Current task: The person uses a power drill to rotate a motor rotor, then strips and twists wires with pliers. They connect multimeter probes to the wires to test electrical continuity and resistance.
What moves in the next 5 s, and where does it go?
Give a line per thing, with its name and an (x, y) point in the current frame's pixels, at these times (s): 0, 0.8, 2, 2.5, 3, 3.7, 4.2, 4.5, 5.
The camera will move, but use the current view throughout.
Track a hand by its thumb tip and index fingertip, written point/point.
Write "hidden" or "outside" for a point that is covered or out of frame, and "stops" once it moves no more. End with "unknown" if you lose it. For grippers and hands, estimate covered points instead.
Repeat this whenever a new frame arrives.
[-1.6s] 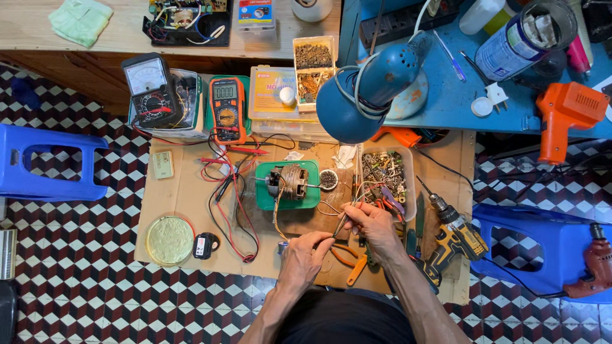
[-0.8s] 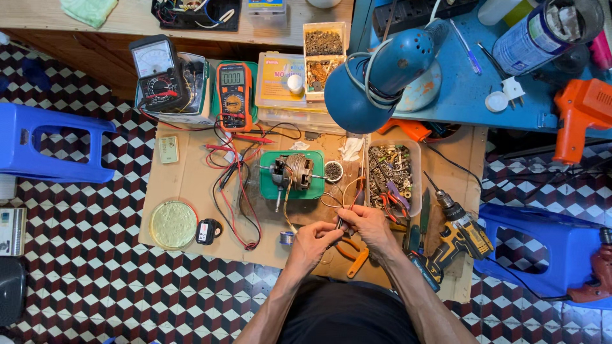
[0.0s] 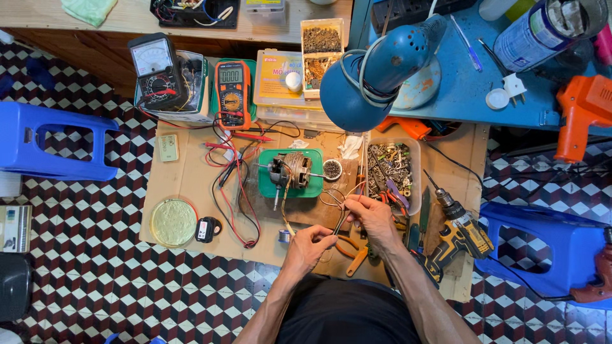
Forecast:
bundle of motor lead wires: (339, 222) (341, 221) (341, 224) (342, 228) (342, 230) (339, 236) (339, 221) (349, 210) (350, 190)
left hand: (334, 239)/(332, 236) (330, 241)/(327, 237) (332, 234)/(334, 232) (329, 231)/(333, 230) (326, 231)/(328, 228) (325, 223)/(328, 221) (317, 208)/(321, 208) (322, 193)/(326, 197) (338, 180)/(342, 182)
right hand: (349, 201)/(344, 200) (371, 186)/(359, 190) (360, 209)/(354, 214) (365, 210)/(358, 216) (363, 211)/(357, 217) (351, 215)/(347, 222) (378, 204)/(363, 206) (382, 204)/(372, 203) (355, 198)/(356, 195)

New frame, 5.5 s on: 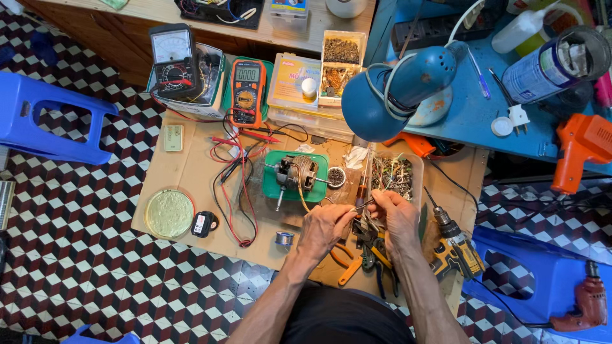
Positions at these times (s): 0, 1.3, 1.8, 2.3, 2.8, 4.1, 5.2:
bundle of motor lead wires: (358, 207) (360, 195) (361, 198) (360, 200) (359, 201) (357, 208) (341, 219)
left hand: (353, 214)/(351, 208) (354, 191)/(361, 195) (355, 199)/(357, 196) (348, 198)/(351, 195) (350, 199)/(356, 197) (357, 227)/(351, 221) (336, 207)/(340, 219)
right hand: (375, 194)/(374, 194) (371, 192)/(381, 178) (370, 196)/(381, 179) (371, 197)/(378, 181) (371, 195)/(375, 184) (368, 201)/(375, 186) (345, 222)/(340, 227)

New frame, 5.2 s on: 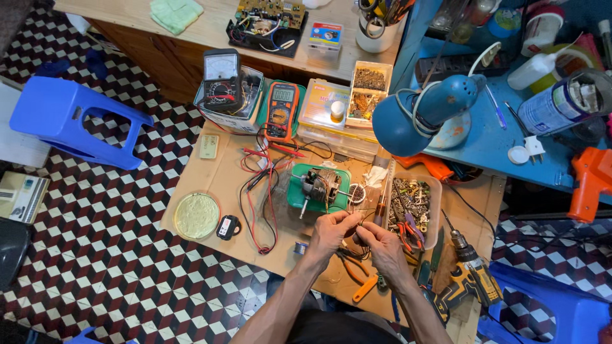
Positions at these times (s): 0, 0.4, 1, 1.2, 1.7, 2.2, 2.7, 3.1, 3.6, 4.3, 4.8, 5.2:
orange digital multimeter: (280, 112) (280, 112) (280, 112) (280, 112) (278, 106) (254, 112) (311, 197) (321, 193) (336, 185) (348, 178) stops
bundle of motor lead wires: (360, 225) (344, 221) (347, 230) (342, 217) stops
left hand: (356, 214)/(358, 225) (325, 182)/(333, 185) (267, 158)/(277, 165) (254, 139)/(252, 134) (291, 122)/(264, 109) (263, 133)/(247, 114) (298, 179)/(305, 177) (311, 201)/(314, 188) (326, 191)/(319, 186) (327, 167)/(331, 175) (331, 181)/(340, 175) (330, 186)/(338, 170)
right hand: (361, 229)/(355, 235) (361, 234)/(353, 237) (370, 246)/(377, 242) (376, 253)/(413, 247) (359, 246)/(397, 245) (312, 213)/(317, 209) (336, 196)/(320, 187) (343, 196)/(326, 191) (354, 192)/(340, 187) (373, 179)/(358, 171) (362, 182)/(373, 182) (340, 183)/(347, 181)

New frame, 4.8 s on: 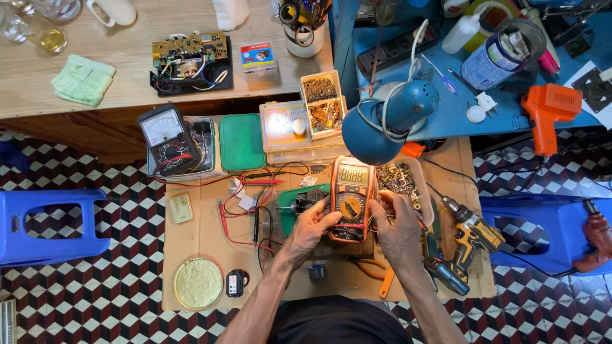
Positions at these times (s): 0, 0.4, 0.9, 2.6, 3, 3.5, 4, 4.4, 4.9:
orange digital multimeter: (351, 200) (350, 198) (344, 197) (254, 150) (240, 141) (235, 144) stops
red and black test probe pair: (240, 222) (240, 222) (240, 222) (388, 310) (358, 317) (391, 293) (422, 270) (390, 243) (406, 249)
left hand: (339, 213)/(342, 199) (338, 216)/(336, 193) (330, 215)/(330, 194) (242, 158)/(238, 151) (243, 162)/(241, 155) (382, 281)/(385, 302) (352, 326)/(340, 319) (330, 299)/(318, 284) (423, 278)/(420, 281)
right hand: (370, 203)/(379, 196) (348, 210)/(353, 205) (339, 212)/(339, 203) (359, 302)/(361, 293) (329, 307)/(335, 287) (346, 329)/(351, 313) (440, 235)/(417, 229) (405, 229)/(389, 232) (422, 239)/(411, 238)

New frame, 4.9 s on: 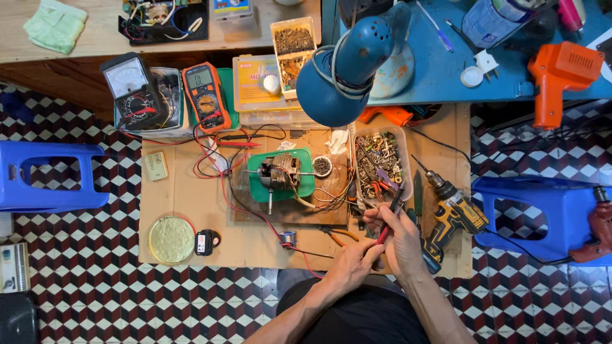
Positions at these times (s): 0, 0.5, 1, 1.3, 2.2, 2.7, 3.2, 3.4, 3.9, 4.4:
bundle of motor lead wires: (331, 201) (335, 207) (345, 215) (343, 219) (348, 222) (350, 221) (348, 222) (347, 222) (349, 217) (345, 217)
red and black test probe pair: (389, 221) (405, 237) (371, 236) (378, 217) (379, 223) (381, 223) (383, 224) (384, 223) (382, 219) (381, 214)
left hand: (382, 250)/(381, 253) (322, 214)/(321, 215) (328, 214)/(335, 212) (324, 216)/(330, 210) (332, 221)/(331, 210) (333, 219)/(330, 209) (324, 215)/(335, 216) (324, 222)/(330, 225) (344, 222)/(346, 216) (333, 209)/(337, 208)
right hand: (387, 210)/(379, 208) (396, 234)/(393, 232) (366, 206)/(356, 212) (363, 213)/(358, 213) (366, 213)/(365, 211) (370, 210)/(368, 212) (371, 208)/(371, 212) (372, 207)/(373, 210) (369, 202)/(365, 207) (369, 193)/(361, 198)

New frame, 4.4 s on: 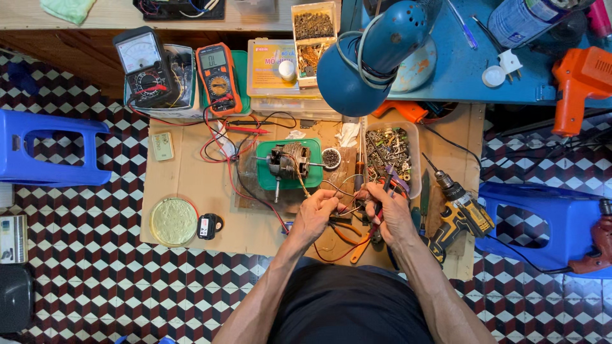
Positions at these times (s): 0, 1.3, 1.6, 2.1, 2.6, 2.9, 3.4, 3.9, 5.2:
bundle of motor lead wires: (347, 206) (348, 207) (346, 205) (346, 202) (343, 202) (343, 201) (338, 208) (342, 210) (352, 192)
red and black test probe pair: (383, 205) (390, 211) (389, 209) (395, 204) (419, 193) (421, 194) (411, 204) (378, 207) (374, 194)
left hand: (335, 198)/(339, 197) (330, 202)/(335, 198) (327, 201)/(332, 196) (322, 199)/(326, 195) (316, 199)/(321, 195) (313, 200)/(319, 197) (315, 202)/(321, 197) (324, 205)/(328, 201) (337, 198)/(335, 187)
right hand: (373, 183)/(364, 188) (386, 193)/(377, 196) (385, 191)/(376, 193) (391, 185)/(381, 185) (414, 177)/(409, 177) (414, 177)/(409, 173) (405, 189)/(397, 191) (381, 184)/(377, 195) (369, 179)/(360, 188)

